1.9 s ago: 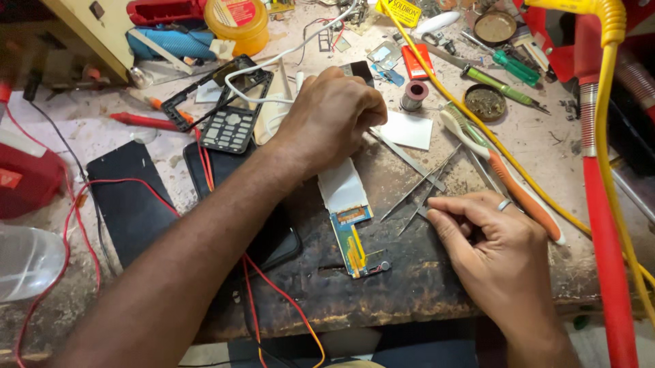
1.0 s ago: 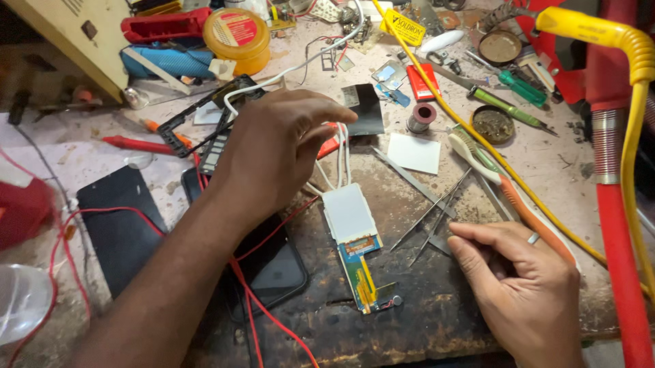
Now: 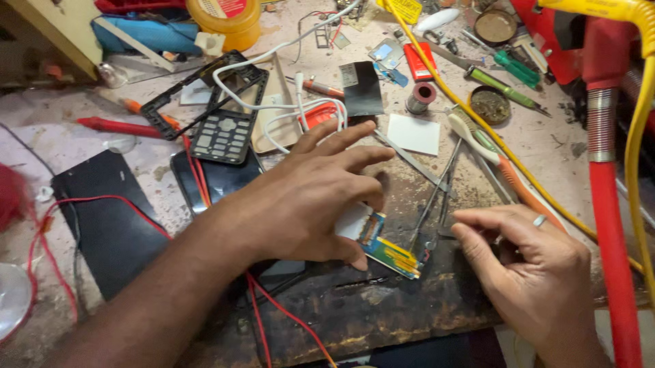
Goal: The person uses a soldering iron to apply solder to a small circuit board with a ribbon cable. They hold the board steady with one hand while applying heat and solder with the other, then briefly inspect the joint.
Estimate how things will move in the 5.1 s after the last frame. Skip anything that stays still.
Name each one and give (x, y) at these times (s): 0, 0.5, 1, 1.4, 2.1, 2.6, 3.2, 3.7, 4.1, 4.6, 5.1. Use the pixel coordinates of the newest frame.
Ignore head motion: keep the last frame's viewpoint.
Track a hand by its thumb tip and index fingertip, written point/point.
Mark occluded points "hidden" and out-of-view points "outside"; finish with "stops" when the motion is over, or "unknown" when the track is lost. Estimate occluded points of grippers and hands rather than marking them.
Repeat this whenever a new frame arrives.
black metal tweezers: (438, 188) (438, 188) (438, 188) (438, 174) (311, 74) (330, 134) (331, 149) (325, 145) (323, 139) (322, 140) (335, 158)
yellow soldering iron: (563, 3) (563, 3) (563, 3) (563, 3) (563, 3) (609, 55) outside (630, 125) (616, 117) (628, 128) (628, 115)
left hand: (353, 272)/(375, 210) (332, 267)/(357, 202) (371, 159)/(380, 86) (380, 149)/(375, 132) (352, 95)/(355, 89) (358, 186)/(358, 154) (360, 200)/(361, 178) (356, 196)/(356, 171) (357, 193)/(355, 169) (356, 191)/(353, 167) (362, 208)/(361, 188)
right hand: (455, 234)/(457, 216) (407, 231)/(404, 211) (497, 205)/(507, 191) (439, 195)/(458, 200) (470, 129)/(513, 84) (598, 11)/(596, 13) outside (654, 121)/(651, 125) (639, 113)/(635, 115) outside/(654, 130) outside/(626, 190)

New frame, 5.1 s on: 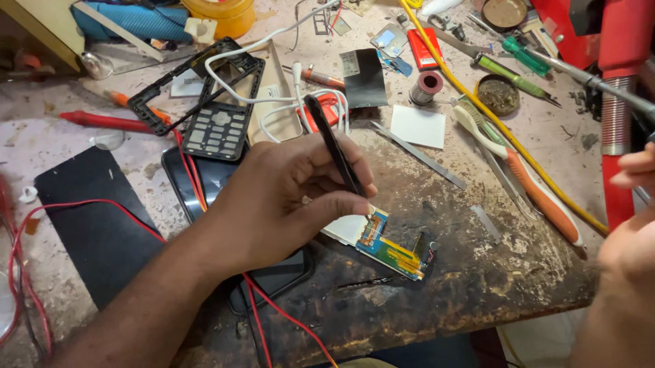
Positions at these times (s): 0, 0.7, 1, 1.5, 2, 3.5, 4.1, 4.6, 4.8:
black metal tweezers: (338, 155) (356, 180) (360, 179) (366, 187) (366, 181) (380, 203) (372, 299) (358, 297) (357, 297)
yellow soldering iron: (640, 104) (620, 150) (619, 151) (586, 180) (437, 164) (601, 236) (560, 208) (549, 195) (547, 194)
left hand: (365, 205)/(364, 184) (378, 227)/(374, 202) (381, 215)/(374, 196) (389, 217)/(379, 196) (388, 218)/(381, 190) (385, 223)/(379, 206) (373, 269)/(372, 254) (361, 270)/(366, 253) (362, 270)/(365, 253)
right hand: outside/(633, 182) (620, 189)/(612, 177) (603, 195)/(613, 181) (528, 219)/(570, 194) (386, 224)/(422, 176) (622, 249)/(616, 218) (607, 217)/(575, 189) (593, 213)/(570, 197) (582, 209)/(566, 191)

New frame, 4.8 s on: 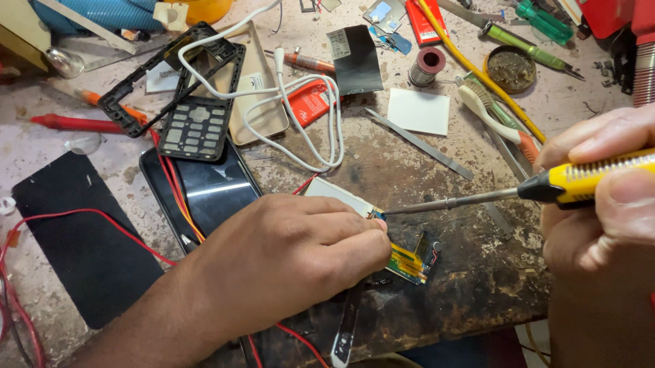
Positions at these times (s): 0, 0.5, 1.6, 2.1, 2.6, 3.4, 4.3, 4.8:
black metal tweezers: (353, 302) (348, 288) (352, 255) (339, 181) (347, 176) (346, 173) (370, 191) (330, 122)
yellow soldering iron: (568, 183) (549, 151) (554, 159) (550, 163) (550, 162) (549, 163) (549, 164) (543, 162)
left hand: (359, 271)/(361, 253) (355, 264)/(358, 252) (345, 256)/(363, 235) (374, 209)/(370, 185) (375, 212)/(367, 186) (372, 210)/(364, 189) (361, 206)/(360, 180) (309, 140)/(309, 116)
right hand: (609, 198)/(591, 176) (590, 122)/(572, 124) (602, 126)/(578, 142) (598, 129)/(579, 143) (595, 136)/(572, 151) (597, 135)/(570, 148) stops

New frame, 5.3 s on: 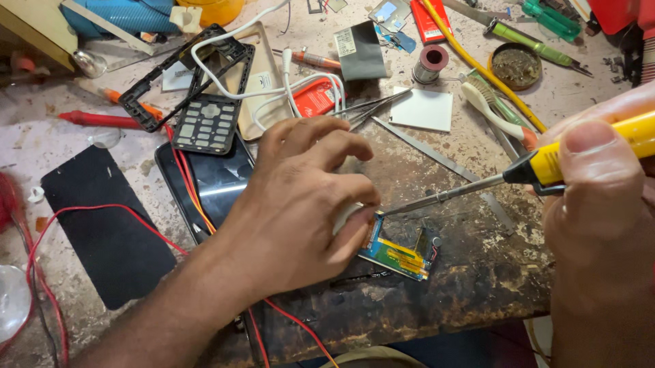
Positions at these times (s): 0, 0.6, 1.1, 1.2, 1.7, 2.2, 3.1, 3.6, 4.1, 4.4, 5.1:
small circuit board with white display and ribbon cable: (372, 235) (378, 239) (377, 240) (376, 240) (372, 238) (366, 225) (382, 221) (383, 224) stops
yellow soldering iron: (548, 164) (545, 168) (542, 169) (541, 169) (576, 161) (508, 153) (450, 162) (457, 165) stops
left hand: (364, 222)/(365, 212) (366, 225)/(365, 215) (369, 219)/(366, 209) (369, 218)/(368, 211) (372, 215)/(371, 207) (350, 249)/(378, 179) (382, 229)/(391, 165) (384, 215)/(389, 202) stops
right hand: (594, 128)/(570, 138) (590, 126)/(568, 133) (593, 124)/(569, 132) (593, 123)/(568, 130) (611, 127)/(583, 131) (508, 183)/(511, 144) (415, 207)/(427, 182) (413, 209)/(438, 189) (410, 211)/(440, 187) (408, 213)/(433, 187) (404, 219)/(436, 191)

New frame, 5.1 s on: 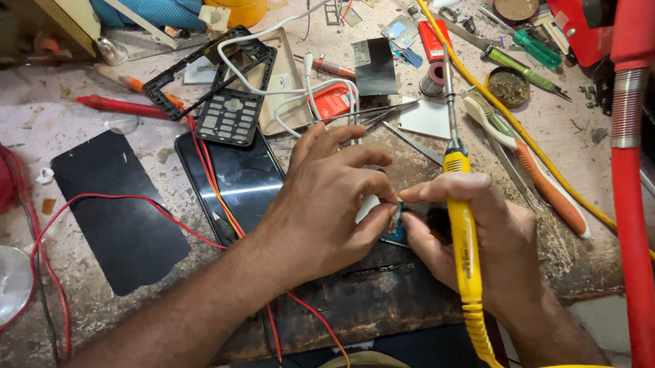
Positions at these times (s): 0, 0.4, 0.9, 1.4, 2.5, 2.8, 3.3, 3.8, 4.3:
yellow soldering iron: (457, 169) (447, 169) (455, 170) (441, 173) (652, 119) outside (652, 120) outside (608, 205)
right hand: (406, 220)/(440, 192) (406, 216)/(425, 191) (406, 217)/(436, 188) (401, 213)/(420, 191) outside outside outside outside/(626, 181) (624, 194)/(601, 193)

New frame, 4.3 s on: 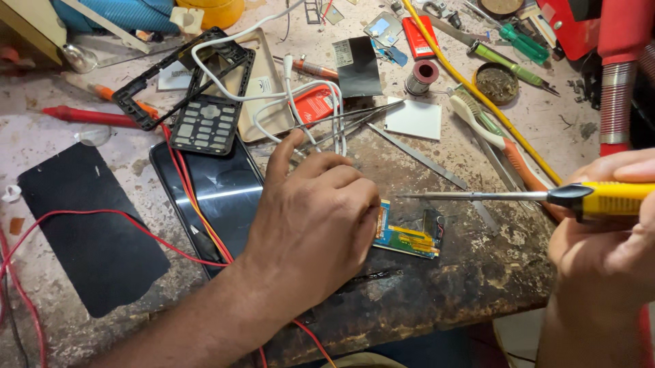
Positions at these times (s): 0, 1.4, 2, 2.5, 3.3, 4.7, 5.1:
yellow soldering iron: (599, 199) (580, 214) (586, 230) (563, 193) (555, 195) (553, 166) (548, 167)
right hand: (615, 188)/(592, 187) (588, 212)/(586, 212) (589, 214)/(594, 215) (563, 162)/(587, 164) (548, 163)/(584, 166) (518, 140)/(576, 140) (517, 138)/(577, 141)

